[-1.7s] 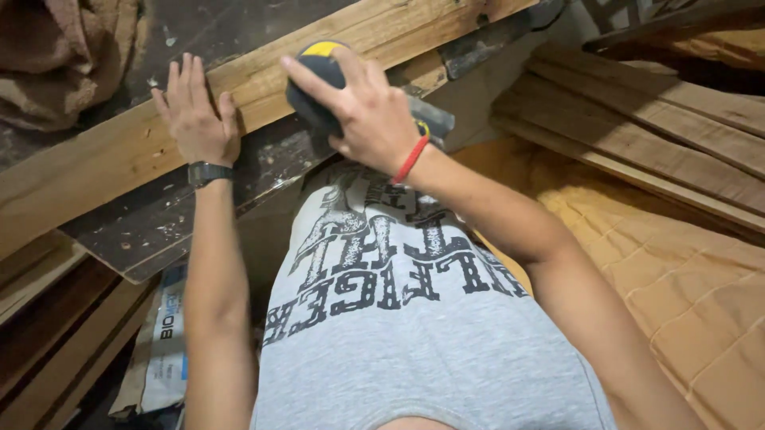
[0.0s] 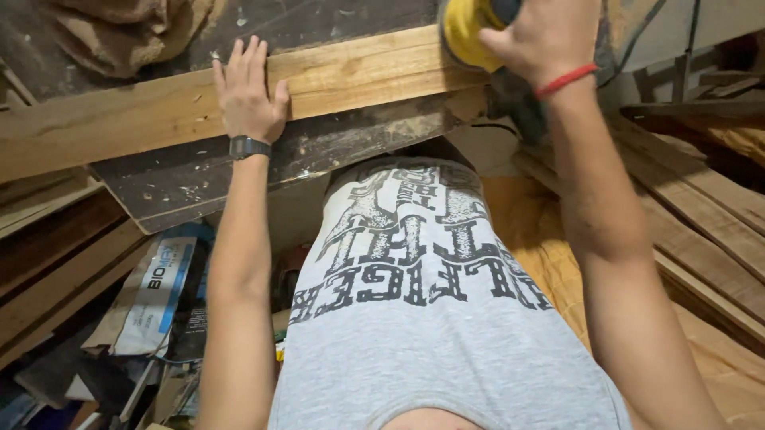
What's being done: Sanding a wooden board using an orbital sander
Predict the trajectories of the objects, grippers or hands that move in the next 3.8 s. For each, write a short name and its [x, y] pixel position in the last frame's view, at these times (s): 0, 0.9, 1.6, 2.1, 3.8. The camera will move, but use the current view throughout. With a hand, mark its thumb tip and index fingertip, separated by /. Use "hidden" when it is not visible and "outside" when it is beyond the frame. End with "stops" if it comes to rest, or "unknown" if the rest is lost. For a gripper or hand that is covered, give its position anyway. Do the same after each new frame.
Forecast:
yellow and black orbital sander: [484, 32] [406, 85] [365, 95] [405, 99] [515, 76]
long wooden board: [245, 98] [241, 92] [228, 96] [233, 90] [215, 87]
left hand: [283, 80]/[264, 43] [276, 82]/[260, 37] [280, 130]/[264, 37] [272, 125]/[266, 38] [264, 123]/[263, 36]
right hand: [472, 30]/[517, 22] [391, 115]/[386, 39] [354, 118]/[348, 62] [400, 125]/[390, 64] [513, 90]/[559, 53]

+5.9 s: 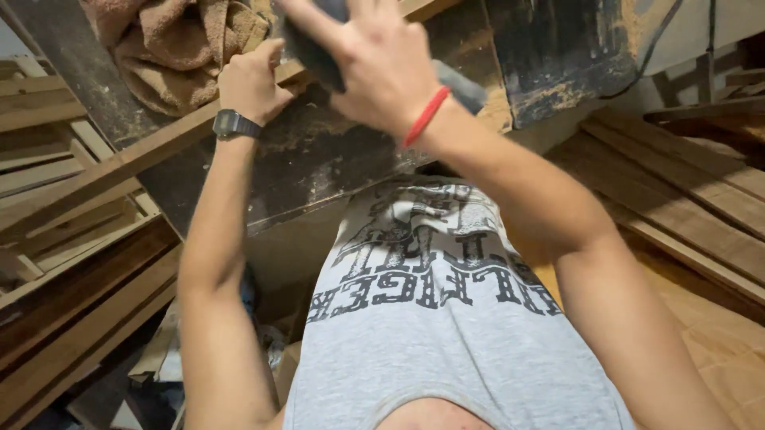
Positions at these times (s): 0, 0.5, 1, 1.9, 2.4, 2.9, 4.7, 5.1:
yellow and black orbital sander: [320, 42] [380, 60] [433, 76] hidden hidden [456, 77] hidden [470, 53]
long wooden board: [233, 107] [246, 108] [258, 147] [268, 147] [263, 151] [270, 153] [260, 130] [253, 129]
left hand: [283, 85]/[283, 42] [303, 90]/[289, 87] [295, 126]/[298, 127] [300, 119]/[300, 126] [291, 123]/[302, 127] [300, 122]/[306, 114] [311, 109]/[297, 112] [310, 111]/[293, 111]

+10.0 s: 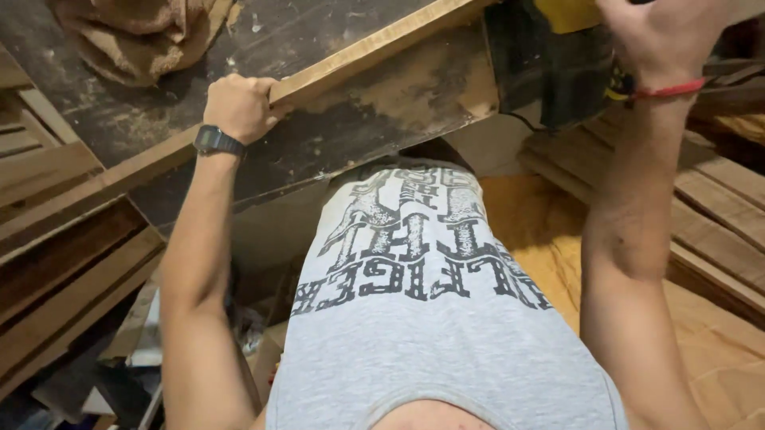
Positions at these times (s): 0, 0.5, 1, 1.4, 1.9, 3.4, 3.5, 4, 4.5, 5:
yellow and black orbital sander: hidden [337, 62] outside [329, 50] [396, 3] [317, 45] [330, 36] [361, 53] [372, 66] [384, 79]
long wooden board: [239, 117] [213, 114] [223, 110] [225, 113] [242, 117] [251, 134] [251, 135] [262, 140] [266, 150] [270, 151]
left hand: [285, 108]/[275, 93] [284, 103]/[257, 86] [285, 102]/[248, 80] [285, 102]/[264, 90] [290, 109]/[272, 97] [304, 125]/[271, 107] [303, 123]/[276, 104] [304, 121]/[290, 108] [296, 130]/[294, 130] [296, 128]/[294, 131]

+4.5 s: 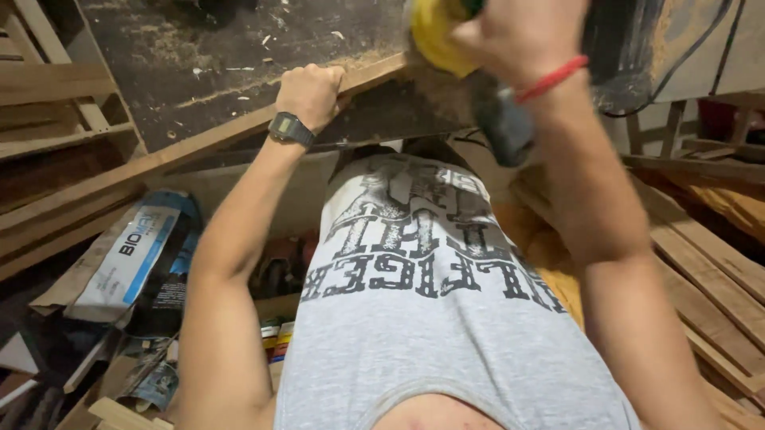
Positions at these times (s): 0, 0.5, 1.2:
yellow and black orbital sander: [447, 29] [455, 45] [580, 19]
long wooden board: [293, 105] [298, 107] [310, 103]

